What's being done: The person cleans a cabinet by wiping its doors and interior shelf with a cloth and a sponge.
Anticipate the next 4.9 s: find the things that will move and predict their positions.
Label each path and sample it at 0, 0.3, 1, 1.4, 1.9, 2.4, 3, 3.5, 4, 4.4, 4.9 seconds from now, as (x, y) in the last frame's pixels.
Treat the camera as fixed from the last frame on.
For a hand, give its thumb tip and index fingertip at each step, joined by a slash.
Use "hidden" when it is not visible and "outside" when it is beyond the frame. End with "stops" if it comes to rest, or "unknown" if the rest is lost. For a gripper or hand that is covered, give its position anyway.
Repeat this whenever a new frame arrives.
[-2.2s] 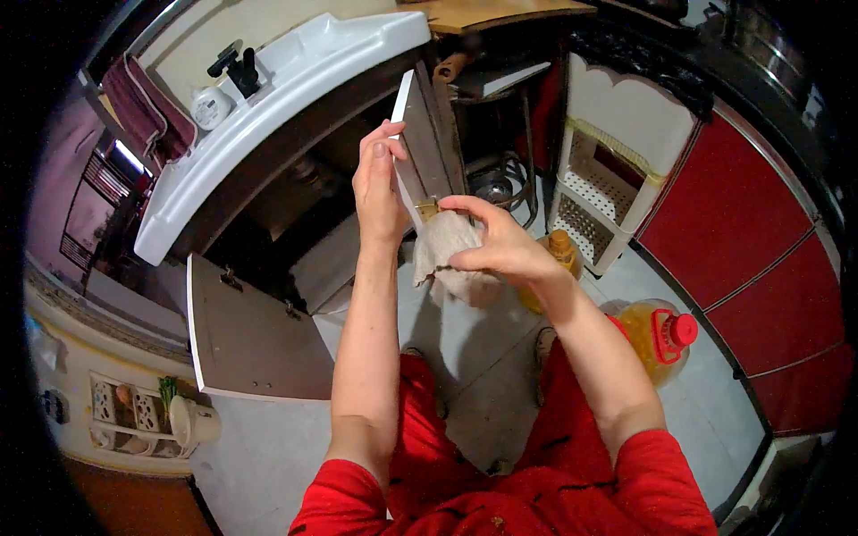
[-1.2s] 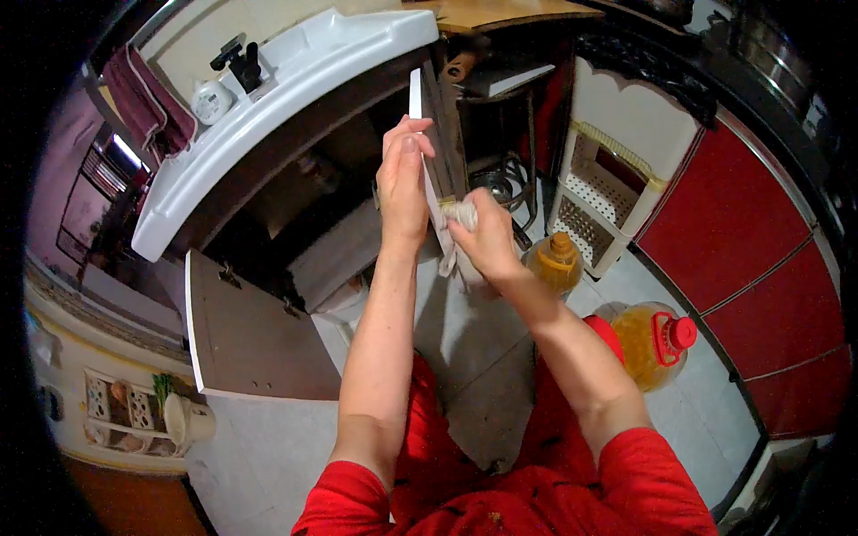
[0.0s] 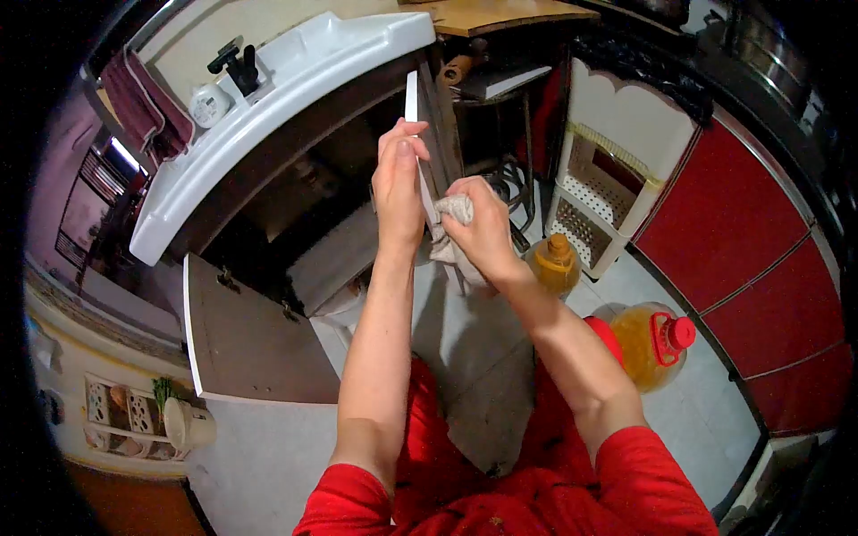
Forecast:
beige cleaning cloth: (452, 233) (450, 247) (429, 216) (451, 288) (397, 228) (402, 250) (398, 248) (401, 247) (402, 256) (410, 252) (424, 246)
white cabinet door with gold handle: (429, 163) (431, 165) (426, 164) (416, 165) (399, 163) (389, 161) (387, 158) (388, 160) (388, 161) (390, 161) (398, 165)
left hand: (402, 142)/(424, 159) (390, 142)/(415, 161) (377, 148)/(398, 158) (352, 154)/(367, 145) (318, 173)/(343, 167) (309, 173)/(337, 169) (308, 171)/(331, 165) (314, 172)/(349, 169) (332, 177)/(363, 169) (341, 176)/(369, 170) (362, 178)/(386, 167)
right hand: (448, 213)/(459, 194) (445, 234)/(456, 214) (425, 199)/(419, 193) (433, 233)/(431, 237) (395, 201)/(395, 183) (393, 210)/(392, 202) (376, 198)/(368, 189) (389, 190)/(389, 179) (401, 191)/(394, 193) (398, 198)/(396, 197) (409, 192)/(413, 188)

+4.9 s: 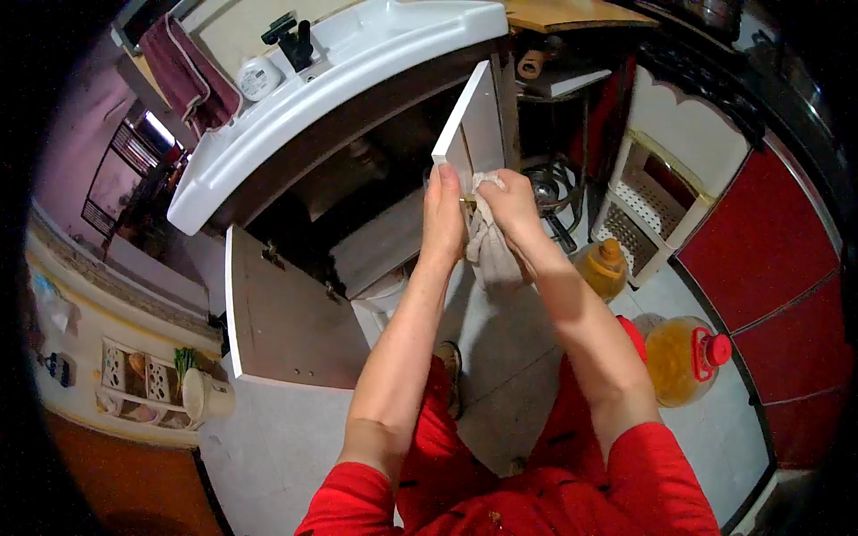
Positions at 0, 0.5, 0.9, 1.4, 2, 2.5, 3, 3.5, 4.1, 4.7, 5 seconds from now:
beige cleaning cloth: (489, 239) (526, 244) (516, 234) (576, 246) (524, 247) (581, 255) (517, 251) (515, 228) (513, 262) stops
white cabinet door with gold handle: (473, 153) (496, 160) (500, 160) stops
left hand: (438, 163)/(458, 154) (465, 165)/(483, 151) (472, 166)/(487, 151) stops
right hand: (479, 182)/(481, 179) (539, 189)/(529, 184) (511, 184)/(513, 177) (521, 230)/(516, 217) (516, 182)/(516, 175) (524, 233)/(519, 213) (517, 212)/(528, 206) (512, 210)/(525, 205) (511, 215)/(523, 213) (515, 207)/(528, 202) (513, 214)/(526, 208)

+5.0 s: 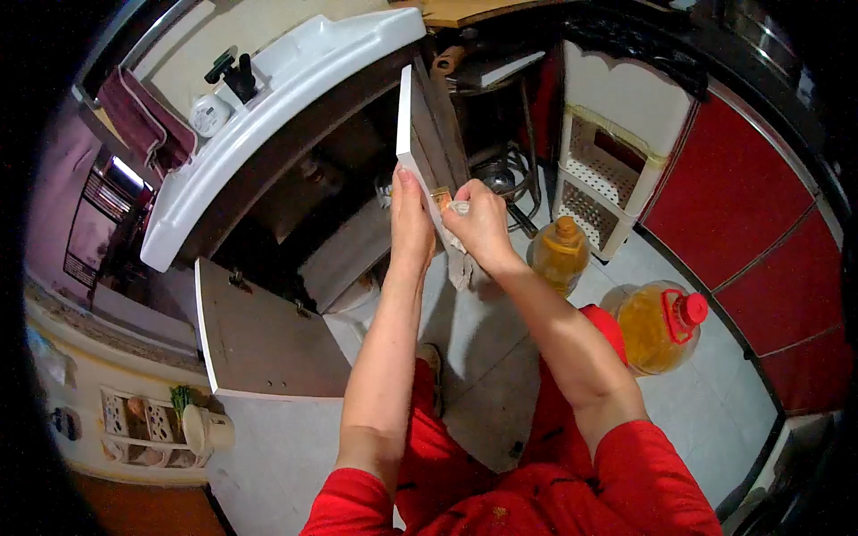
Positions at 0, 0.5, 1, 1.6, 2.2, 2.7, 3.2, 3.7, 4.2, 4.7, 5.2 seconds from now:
beige cleaning cloth: (459, 252) (494, 247) (475, 254) (541, 186) (445, 177) (425, 120) (487, 115) (457, 99) (507, 110) (443, 123) (454, 101)
white cabinet door with gold handle: (424, 158) (423, 159) (427, 156) (461, 141) (461, 141) (456, 126) (457, 126) (464, 129) (464, 128) (468, 131) (449, 129)
left hand: (398, 169)/(417, 153) (398, 169)/(416, 153) (406, 172)/(418, 150) (541, 190)/(517, 157) (410, 145)/(400, 139) (419, 102)/(391, 92) (508, 112)/(483, 99) (488, 104)/(467, 99) (533, 131)/(520, 115) (445, 109)/(427, 97) (468, 115)/(456, 105)
right hand: (448, 206)/(461, 198) (474, 210)/(472, 200) (462, 217)/(474, 205) (548, 157)/(547, 138) (558, 133)/(556, 122) (530, 104)/(519, 90) (537, 105)/(518, 109) (549, 104)/(519, 107) (551, 107)/(522, 107) (553, 105)/(521, 110) (546, 104)/(524, 108)

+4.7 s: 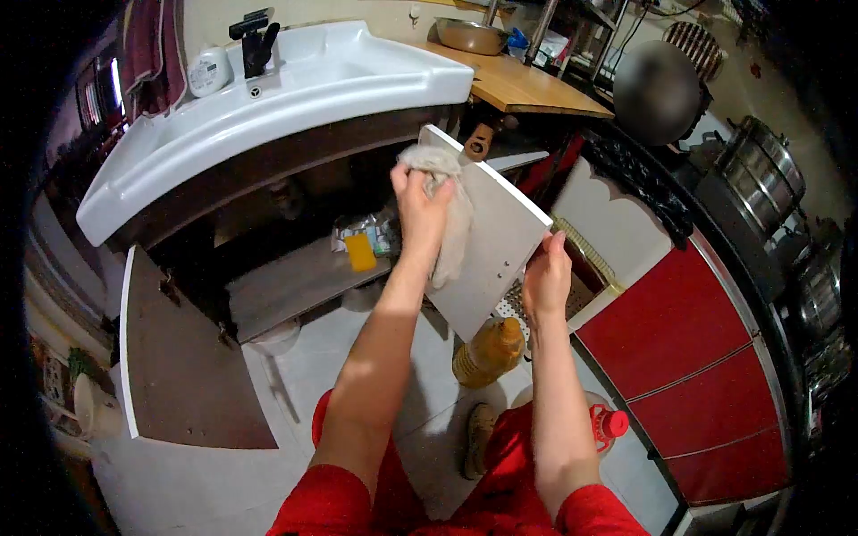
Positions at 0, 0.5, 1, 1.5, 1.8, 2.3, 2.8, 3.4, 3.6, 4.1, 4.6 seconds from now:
beige cleaning cloth: (445, 204) (474, 192) (436, 185) (436, 263) (428, 198) (412, 218) (449, 247) (480, 296) (476, 316) (464, 285) (468, 297)
white cabinet door with gold handle: (480, 233) (461, 223) (471, 223) (459, 222) (461, 225) (463, 222) (468, 225) (473, 225) (477, 227) (474, 226) (470, 228)
left hand: (454, 190)/(440, 169) (481, 212)/(474, 197) (439, 171)/(430, 159) (439, 246)/(425, 229) (433, 195)/(408, 169) (426, 216)/(412, 205) (458, 262)/(449, 253) (483, 313)/(473, 288) (476, 306)/(467, 287) (478, 294)/(475, 284) (474, 305)/(463, 308)

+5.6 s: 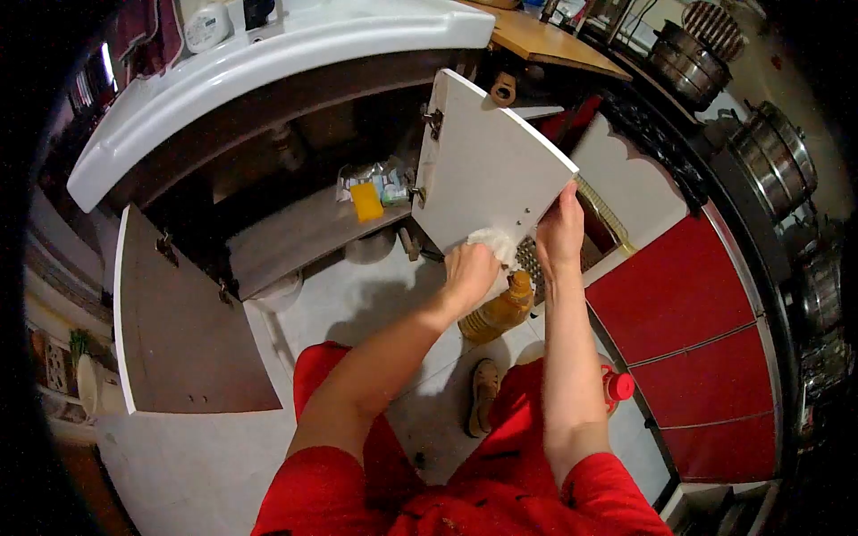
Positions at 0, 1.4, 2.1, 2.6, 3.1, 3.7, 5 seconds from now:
beige cleaning cloth: (492, 247) (499, 255) (456, 131) (435, 242) (427, 239) (468, 208) (460, 289)
left hand: (492, 257)/(486, 262) (499, 265)/(492, 259) (481, 148)/(462, 127) (435, 221)/(431, 228) (429, 220)/(420, 225) (464, 171)/(452, 170) (450, 248)/(445, 242)
right hand: (574, 184)/(545, 170) (568, 190)/(543, 175) (562, 193)/(539, 179) (563, 193)/(544, 178) (568, 193)/(546, 178) (564, 194)/(542, 178) (558, 203)/(539, 188)

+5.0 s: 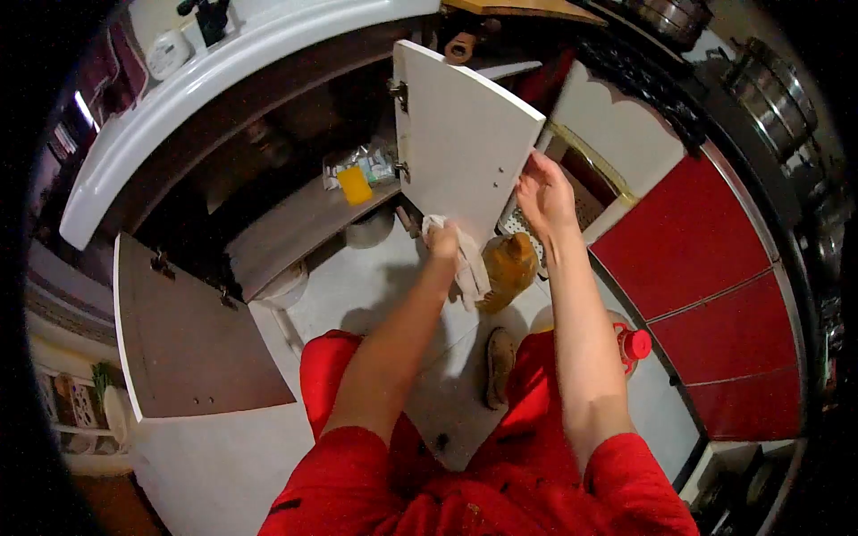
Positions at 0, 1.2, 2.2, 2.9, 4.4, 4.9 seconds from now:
beige cleaning cloth: (461, 260) (462, 270) (195, 480) (214, 435) (132, 308) (144, 320)
left hand: (445, 219)/(440, 214) (466, 258)/(455, 250) (187, 483)/(136, 439) (223, 482)/(188, 436) (128, 416)/(121, 365) unknown
right hand: (538, 155)/(516, 142) (531, 177)/(509, 147) (384, 219)/(367, 216) (217, 433)/(197, 363) (150, 311)/(133, 293) (156, 316)/(145, 307)

